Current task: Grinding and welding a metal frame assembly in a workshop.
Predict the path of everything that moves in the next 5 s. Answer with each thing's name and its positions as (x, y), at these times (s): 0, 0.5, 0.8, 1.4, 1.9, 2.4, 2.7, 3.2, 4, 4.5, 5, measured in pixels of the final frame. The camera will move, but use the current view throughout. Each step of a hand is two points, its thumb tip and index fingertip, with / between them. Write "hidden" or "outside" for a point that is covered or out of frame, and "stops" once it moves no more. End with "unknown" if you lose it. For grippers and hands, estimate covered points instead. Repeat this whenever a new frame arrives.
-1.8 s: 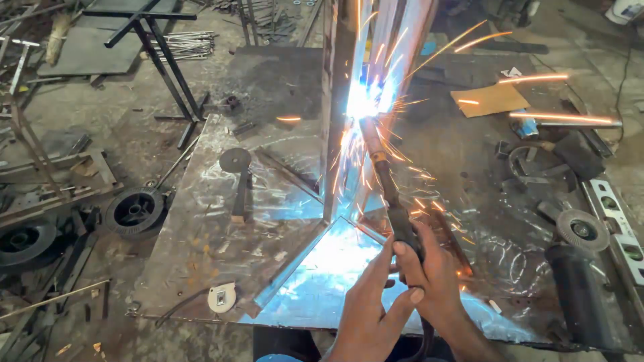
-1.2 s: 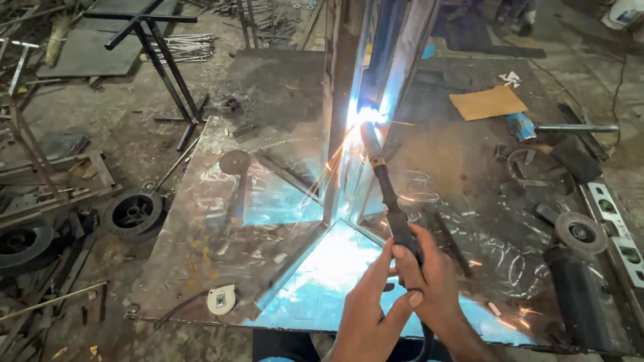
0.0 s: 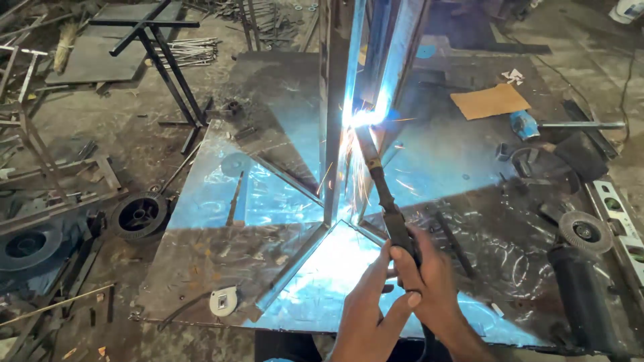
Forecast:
black MIG welding torch: (393, 215) (395, 217) (418, 224) (420, 203) (416, 199) (417, 199) (414, 202) stops
left hand: (417, 296)/(387, 242) (415, 296)/(390, 244) (441, 314)/(414, 253) (458, 282)/(427, 223) (456, 278)/(425, 220) (456, 278)/(425, 219) (456, 280)/(421, 221) (453, 278)/(422, 218) (453, 280)/(420, 223) (454, 290)/(427, 229) (453, 288)/(423, 228)
right hand: (394, 249)/(402, 229) (399, 250)/(405, 228) (424, 269)/(415, 245) (430, 222)/(413, 238) (429, 219)/(409, 234) (428, 219)/(405, 228) (426, 221)/(409, 243) (425, 219)/(406, 237) (425, 221)/(401, 232) (426, 224)/(409, 244) (425, 221)/(405, 238)

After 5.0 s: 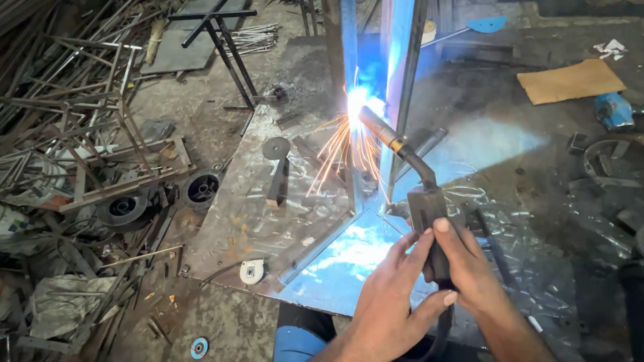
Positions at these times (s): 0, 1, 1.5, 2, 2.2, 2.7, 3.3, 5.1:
right hand: (443, 221)/(420, 236) (442, 222)/(420, 240) (440, 223)/(422, 243) (441, 225)/(419, 241) (438, 224)/(414, 235) (439, 224)/(417, 237) (440, 224)/(417, 235) outside

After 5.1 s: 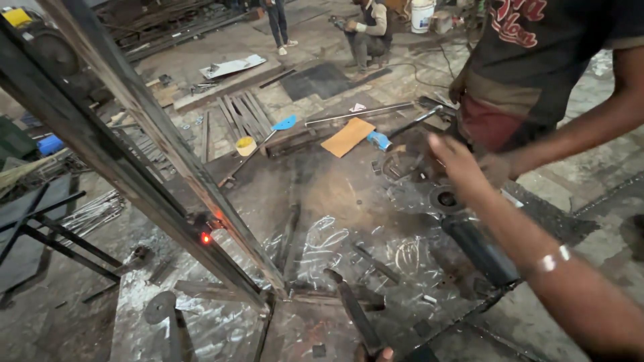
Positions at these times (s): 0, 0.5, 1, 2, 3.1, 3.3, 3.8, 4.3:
black MIG welding torch: hidden (346, 343) (345, 331) (348, 337) (340, 347) (340, 353) (332, 333) (335, 334)
right hand: (434, 139)/(428, 150) (364, 34)/(365, 63) (394, 133)/(388, 140) (496, 199)/(484, 208) (352, 123)/(344, 135) (372, 290)/(356, 283) outside outside

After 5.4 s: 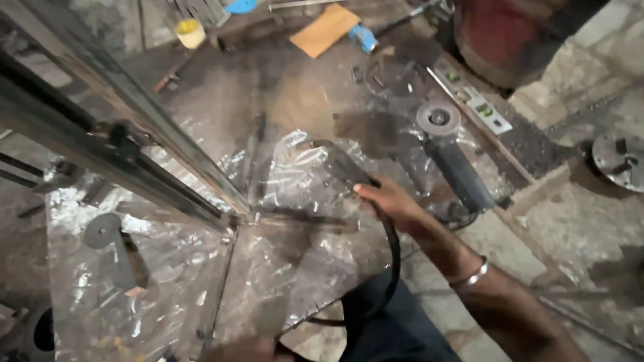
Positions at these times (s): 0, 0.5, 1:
right hand: (357, 190)/(357, 193) (360, 215)/(368, 190) (409, 79)/(416, 61)

